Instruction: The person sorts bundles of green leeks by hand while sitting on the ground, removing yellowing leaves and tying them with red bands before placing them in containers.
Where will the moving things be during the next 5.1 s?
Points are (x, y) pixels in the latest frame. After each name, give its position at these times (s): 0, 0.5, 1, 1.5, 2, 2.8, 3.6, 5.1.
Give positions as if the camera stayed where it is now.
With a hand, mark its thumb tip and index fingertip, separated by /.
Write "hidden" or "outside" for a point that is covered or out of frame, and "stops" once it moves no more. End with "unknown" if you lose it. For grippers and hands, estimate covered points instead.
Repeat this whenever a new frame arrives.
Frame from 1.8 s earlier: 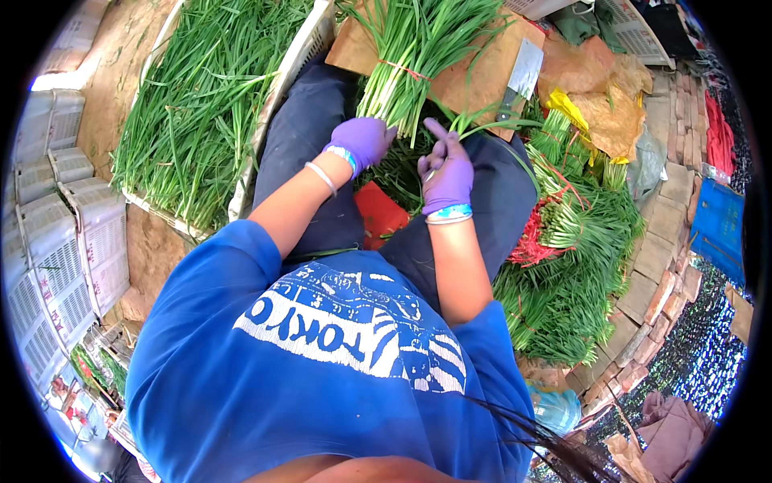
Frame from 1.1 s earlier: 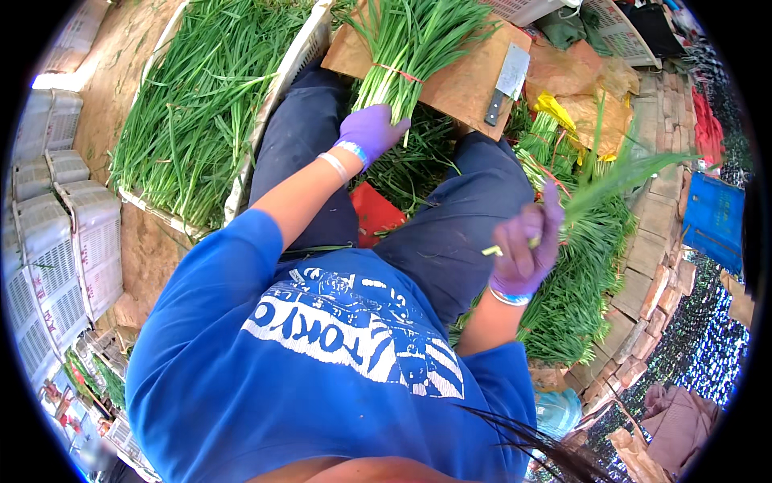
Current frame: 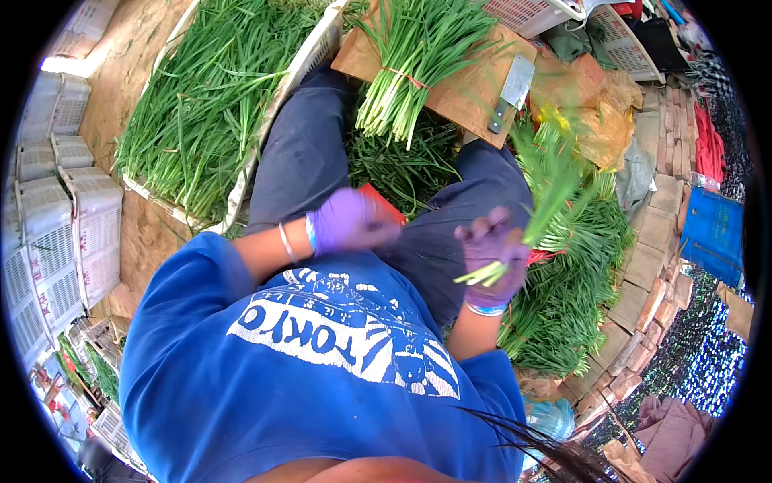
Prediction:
small handful of loose leeks: (545, 211) (496, 162) (585, 133) (458, 122) (427, 191) (466, 99) (476, 103) (472, 98)
left hand: (396, 229)/(381, 225) (408, 117)/(398, 120) (416, 112)/(412, 114) (402, 143)/(399, 147) (388, 257)/(386, 252) (419, 137)/(421, 140) (422, 109)/(417, 107) (409, 113)/(401, 118)
right hand: (524, 242)/(504, 260) (485, 174)/(467, 157) (547, 157)/(533, 134) (440, 139)/(426, 133) (423, 229)/(404, 238) (425, 117)/(420, 107) (444, 106)/(440, 97) (435, 103)/(431, 93)

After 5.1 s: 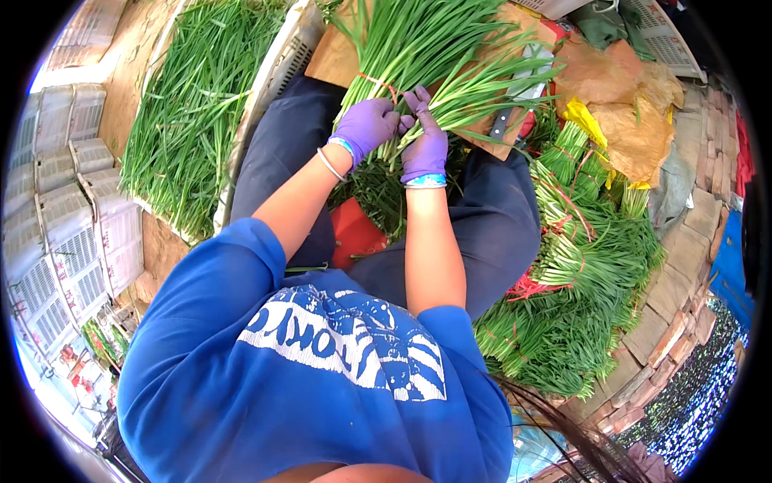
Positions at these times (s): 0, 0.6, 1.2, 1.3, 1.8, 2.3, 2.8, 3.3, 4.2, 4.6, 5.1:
leek bundle tied with red band: (401, 58) (401, 58) (401, 58) (401, 58) (401, 58) (401, 58) (401, 58) (397, 75) (457, 26) outside (446, 50)
small handful of loose leeks: (470, 97) (486, 97) (464, 81) (459, 79) (488, 146) (231, 201) hidden hidden hidden hidden hidden
left hand: (396, 118)/(389, 123) (374, 200)/(372, 185) (361, 239)/(379, 225) (362, 193)/(377, 165) (385, 179)/(385, 170) (186, 180)/(218, 124) (213, 167)/(169, 156) (397, 108)/(388, 87) (411, 57)/(413, 40) (417, 41)/(409, 20) (376, 14)/outside
right hand: (423, 106)/(421, 93) (445, 101)/(441, 90) (410, 97)/(404, 87) (413, 101)/(407, 89) (452, 153)/(450, 133) (268, 262)/(264, 255) (471, 133)/(455, 125) (432, 91)/(411, 95) (441, 67)/(445, 47) (423, 27)/(427, 19) (574, 129)/(568, 126)

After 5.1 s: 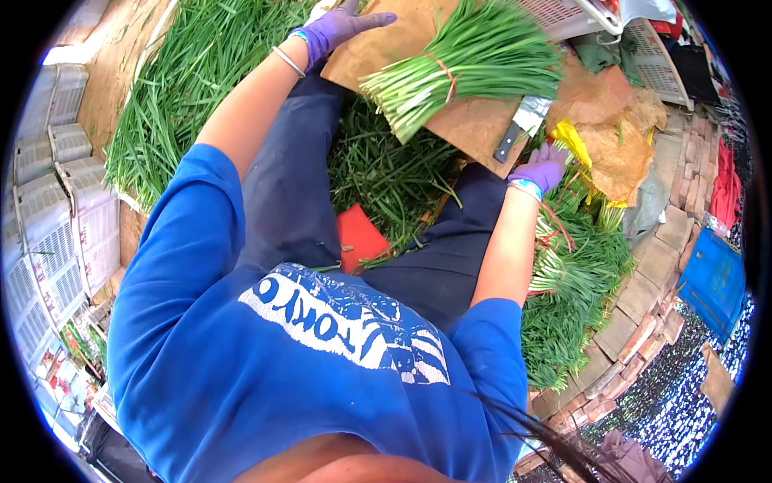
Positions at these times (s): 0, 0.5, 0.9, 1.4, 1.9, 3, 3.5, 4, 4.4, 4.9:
left hand: (405, 25)/outside (391, 72)/(386, 70) (364, 78)/(367, 58) (249, 289)/(242, 289) (258, 264)/(253, 263) (350, 272)/(337, 252) (265, 285)/(255, 275) (221, 332)/(227, 294) (204, 240)/(201, 219) (288, 269)/(281, 259)
right hand: (566, 151)/(559, 146) (442, 94)/(452, 102) (442, 111)/(447, 113) (420, 331)/(415, 317) (421, 295)/(415, 273) (359, 262)/(361, 218) (354, 246)/(346, 226) (330, 261)/(320, 220) (296, 261)/(263, 251) (318, 278)/(307, 278)

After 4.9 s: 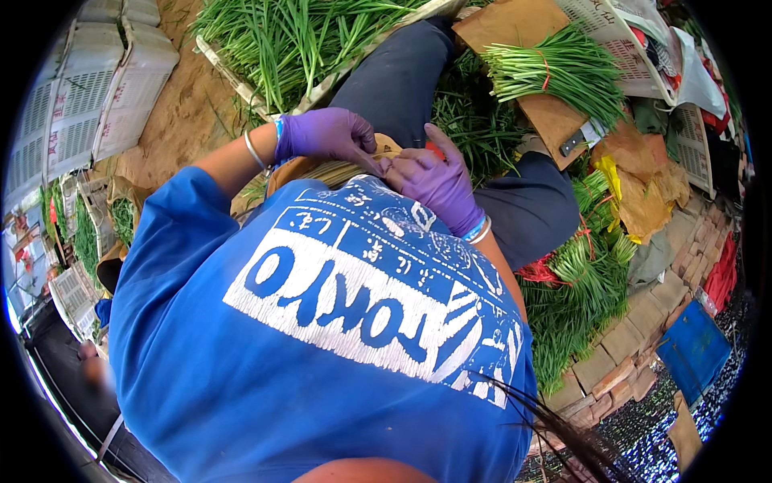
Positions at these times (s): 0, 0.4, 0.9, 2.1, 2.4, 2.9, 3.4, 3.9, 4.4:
smartphone: hidden hidden hidden hidden hidden hidden (337, 33) (610, 226) (640, 145)
purple rubber glove: hidden hidden (436, 119) hidden hidden hidden outside stops
left hand: (374, 157)/(364, 150) outside (478, 103)/(496, 82) (341, 168)/(345, 151) (339, 148)/(339, 146) (380, 160)/(387, 140) (283, 4)/outside (533, 107)/(559, 129) (448, 160)/(471, 143)
right hand: (404, 174)/(394, 169) (401, 121)/(423, 79) (515, 53)/(484, 60) (381, 171)/(364, 158) (383, 176)/(384, 168) (399, 170)/(392, 163) (416, 151)/(426, 111) (538, 232)/(675, 183) (678, 213)/(643, 75)

